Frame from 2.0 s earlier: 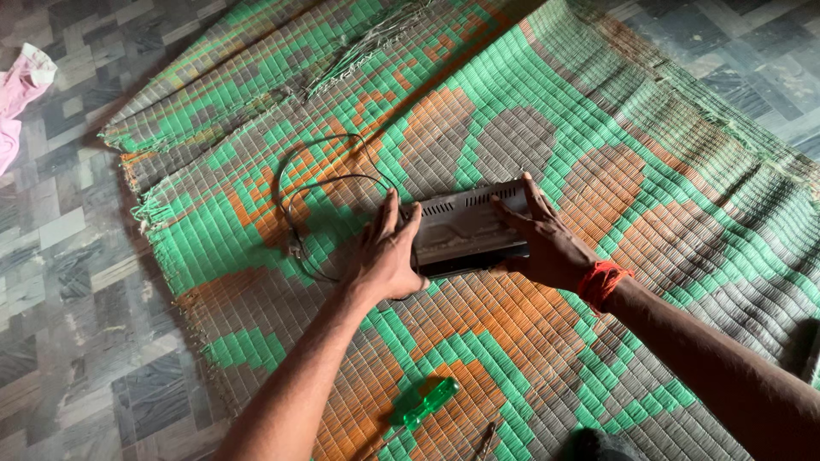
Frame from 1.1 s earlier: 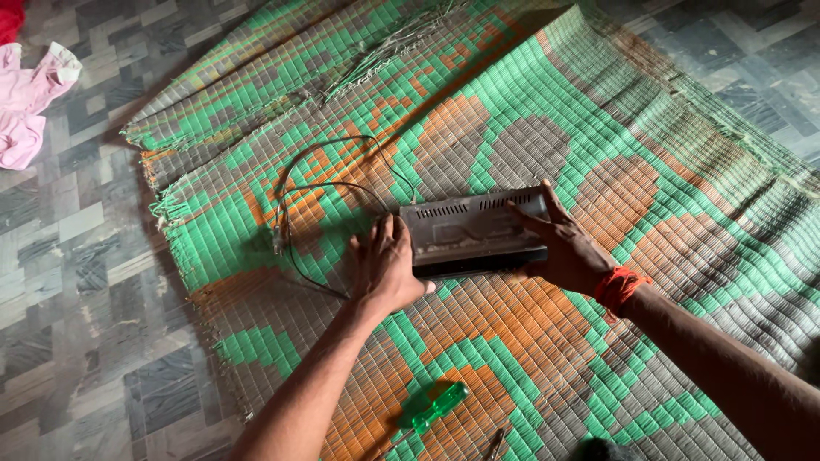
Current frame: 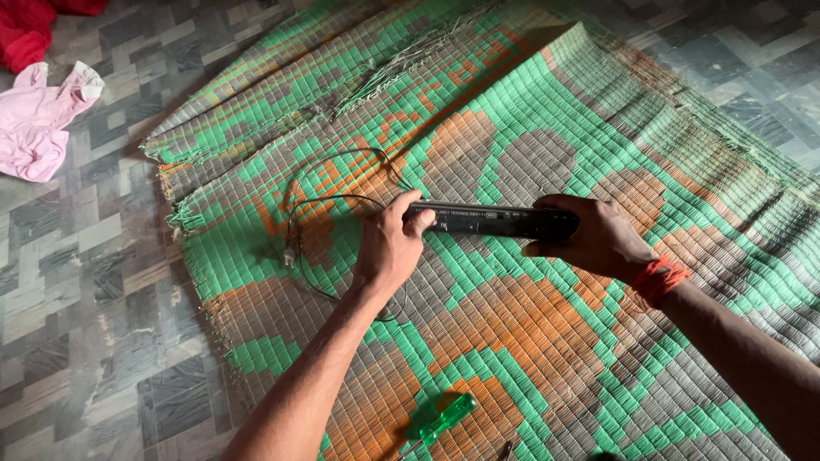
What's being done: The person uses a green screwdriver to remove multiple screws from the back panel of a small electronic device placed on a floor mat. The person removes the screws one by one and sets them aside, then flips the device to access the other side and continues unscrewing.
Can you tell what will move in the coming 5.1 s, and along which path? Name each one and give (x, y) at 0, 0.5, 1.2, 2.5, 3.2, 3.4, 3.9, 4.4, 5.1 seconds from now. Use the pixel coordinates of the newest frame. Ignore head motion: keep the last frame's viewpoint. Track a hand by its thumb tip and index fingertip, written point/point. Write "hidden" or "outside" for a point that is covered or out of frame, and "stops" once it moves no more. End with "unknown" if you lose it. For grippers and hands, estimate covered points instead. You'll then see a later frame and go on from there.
black set-top box with power cord: (489, 222) (488, 219) (477, 218) (508, 215) (529, 224) (532, 219) (528, 223) (535, 226) (530, 231)
green screwdriver: (443, 420) (443, 420) (443, 420) (443, 420) (443, 420) (443, 420) (457, 426) (478, 279) (516, 165)
left hand: (430, 210)/(419, 194) (429, 229)/(411, 171) (423, 230)/(409, 186) (495, 225)/(477, 163) (492, 254)/(479, 176) (478, 253)/(451, 199) (491, 414)/(470, 387) (484, 255)/(466, 242) (509, 149)/(482, 94)
right hand: (527, 256)/(536, 210) (530, 242)/(535, 203) (502, 244)/(501, 191) (524, 238)/(520, 188) (540, 247)/(529, 190) (546, 236)/(534, 180) (538, 241)/(526, 187) (544, 249)/(531, 194) (540, 255)/(530, 193)

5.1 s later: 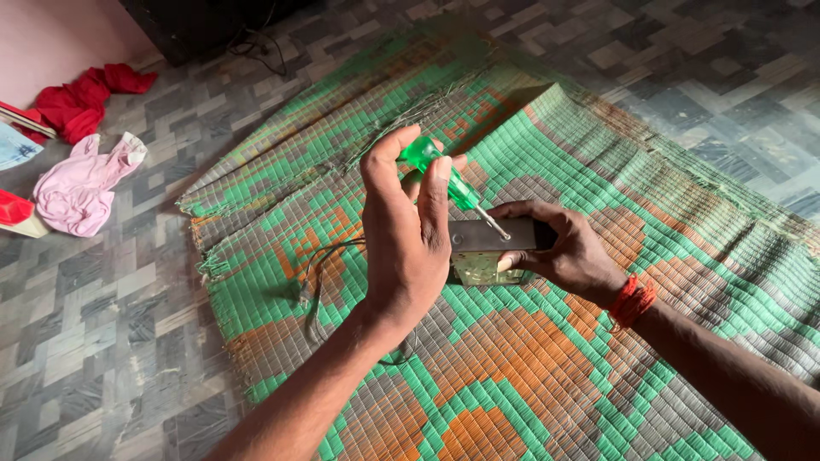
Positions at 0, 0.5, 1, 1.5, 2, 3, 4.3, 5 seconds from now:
green screwdriver: (454, 186) (477, 179) (490, 175) (497, 172) (525, 193) (517, 169) (516, 167) (507, 170)
left hand: (446, 173)/(422, 133) (470, 159)/(445, 121) (482, 161)/(464, 118) (490, 158)/(476, 113) (533, 172)/(555, 119) (553, 184)/(537, 131) (543, 159)/(567, 85) (538, 185)/(544, 102)
right hand: (501, 268)/(493, 215) (507, 264)/(509, 220) (505, 265)/(510, 224) (503, 265)/(508, 224) (503, 264)/(511, 226) stops

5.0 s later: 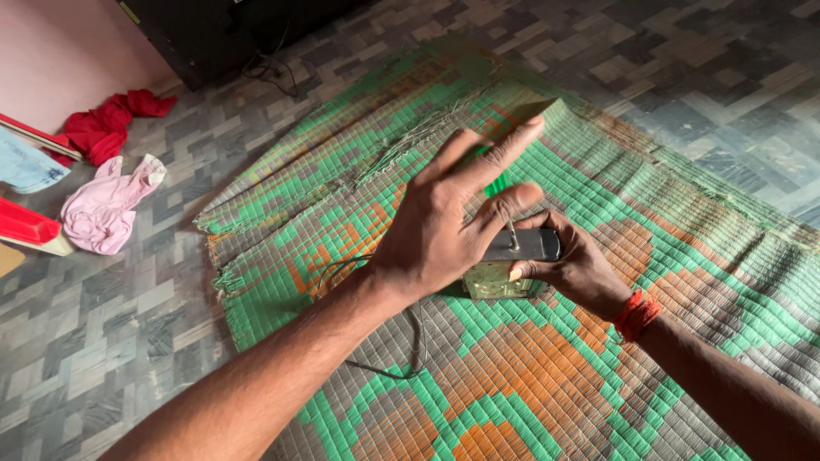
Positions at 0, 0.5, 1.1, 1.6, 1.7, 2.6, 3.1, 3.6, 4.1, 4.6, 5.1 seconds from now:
left hand: (531, 200)/(533, 122) (519, 178)/(535, 93) (520, 182)/(529, 108) (529, 202)/(535, 114) (538, 199)/(545, 106) (525, 195)/(527, 94) (534, 201)/(524, 92) (534, 196)/(525, 91) (522, 186)/(538, 76) (514, 183)/(535, 105) (511, 183)/(513, 97)
right hand: (512, 273)/(517, 237) (511, 271)/(513, 235) (514, 270)/(513, 234) (511, 272)/(516, 233) (521, 272)/(515, 220) (509, 272)/(513, 236) (512, 272)/(515, 235) (513, 271)/(516, 219) (510, 264)/(514, 234) (511, 262)/(514, 234) (510, 250)/(517, 239)

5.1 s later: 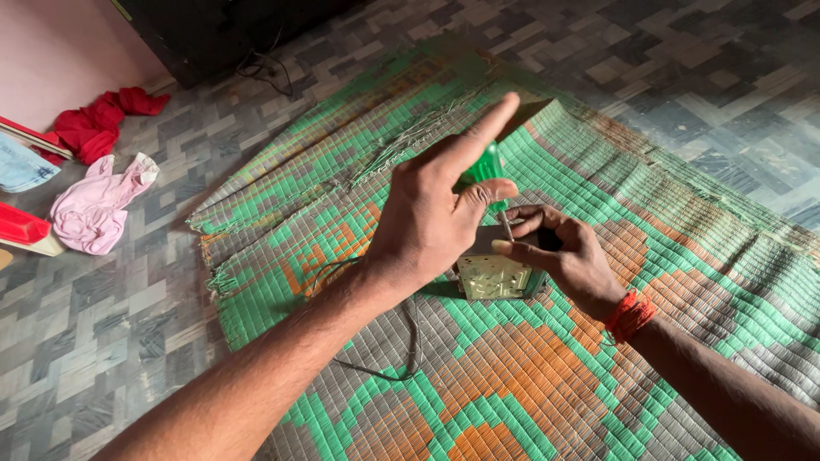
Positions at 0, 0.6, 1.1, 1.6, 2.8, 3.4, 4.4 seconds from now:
black set-top box with power cord: (497, 262) (497, 260) (498, 259) (499, 258) (503, 256) (501, 254) (516, 255)
green screwdriver: (489, 181) (465, 174) (450, 171) (457, 174) (461, 168) (462, 165) (489, 204)
left hand: (508, 184)/(510, 98) (484, 158)/(454, 104) (460, 143)/(431, 115) (474, 157)/(450, 118) (481, 157)/(456, 115) (482, 164)/(452, 128) (499, 196)/(479, 179)
right hand: (507, 251)/(514, 239) (505, 249)/(503, 236) (518, 224)/(510, 228) (533, 208)/(523, 212) (543, 226)/(529, 213) (519, 232)/(540, 236) (577, 208)/(559, 226)

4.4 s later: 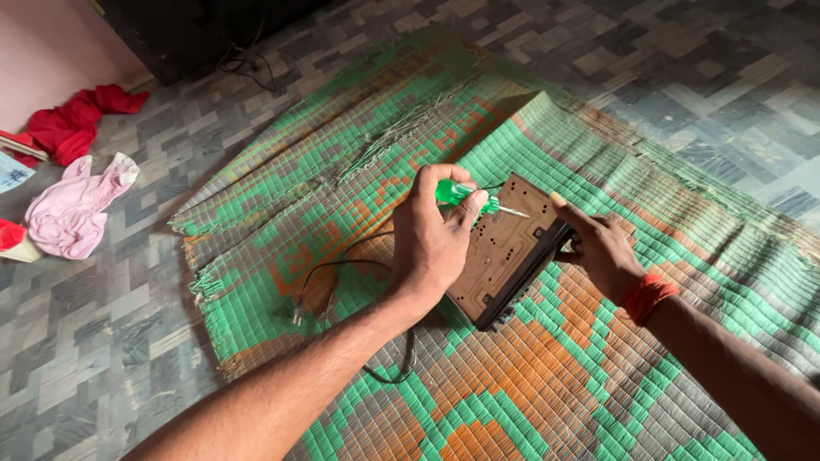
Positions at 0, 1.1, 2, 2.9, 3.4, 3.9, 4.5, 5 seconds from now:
black set-top box with power cord: (506, 251) (527, 263) (527, 265) (521, 263) stops
green screwdriver: (477, 201) (511, 221) (525, 244) (514, 243) (522, 233) (521, 236) (516, 234) (513, 231)
left hand: (486, 193)/(466, 176) (526, 216)/(504, 196) (527, 251)/(501, 254) (530, 251)/(516, 212) (524, 217)/(520, 206) (514, 230)/(513, 208) (518, 222)/(519, 190) (507, 226)/(517, 196)
right hand: (565, 203)/(548, 221) (584, 229)/(572, 251) (580, 234)/(564, 253) (574, 229)/(555, 248) (571, 228)/(550, 247) (573, 225)/(552, 247) (570, 228)/(550, 243) (571, 227)/(551, 235)

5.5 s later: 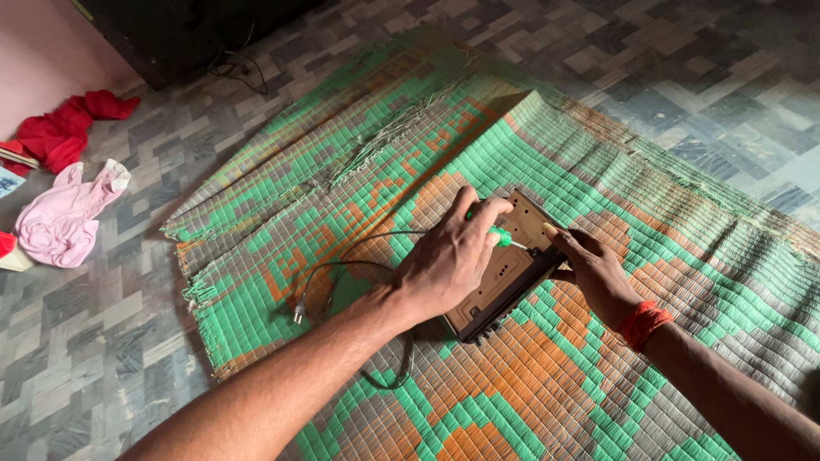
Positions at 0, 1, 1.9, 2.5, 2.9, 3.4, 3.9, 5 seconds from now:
black set-top box with power cord: (506, 266) (503, 267) (504, 267) (513, 268) (513, 283) stops
green screwdriver: (498, 236) (494, 244) (493, 242) (492, 245) (493, 252) (496, 254) (486, 269) (468, 267)
left hand: (487, 237)/(496, 212) (490, 242)/(487, 213) (488, 242)/(484, 207) (490, 243)/(486, 218) (487, 254)/(482, 228) (489, 256)/(483, 227) (483, 259)/(477, 235) (459, 259)/(458, 236)
right hand: (556, 231)/(545, 234) (550, 236)/(555, 230) (558, 240)/(555, 224) (551, 255)/(546, 246) (552, 277)/(556, 274) (550, 292)/(558, 276) (552, 276)/(552, 278) (554, 273)/(555, 276)

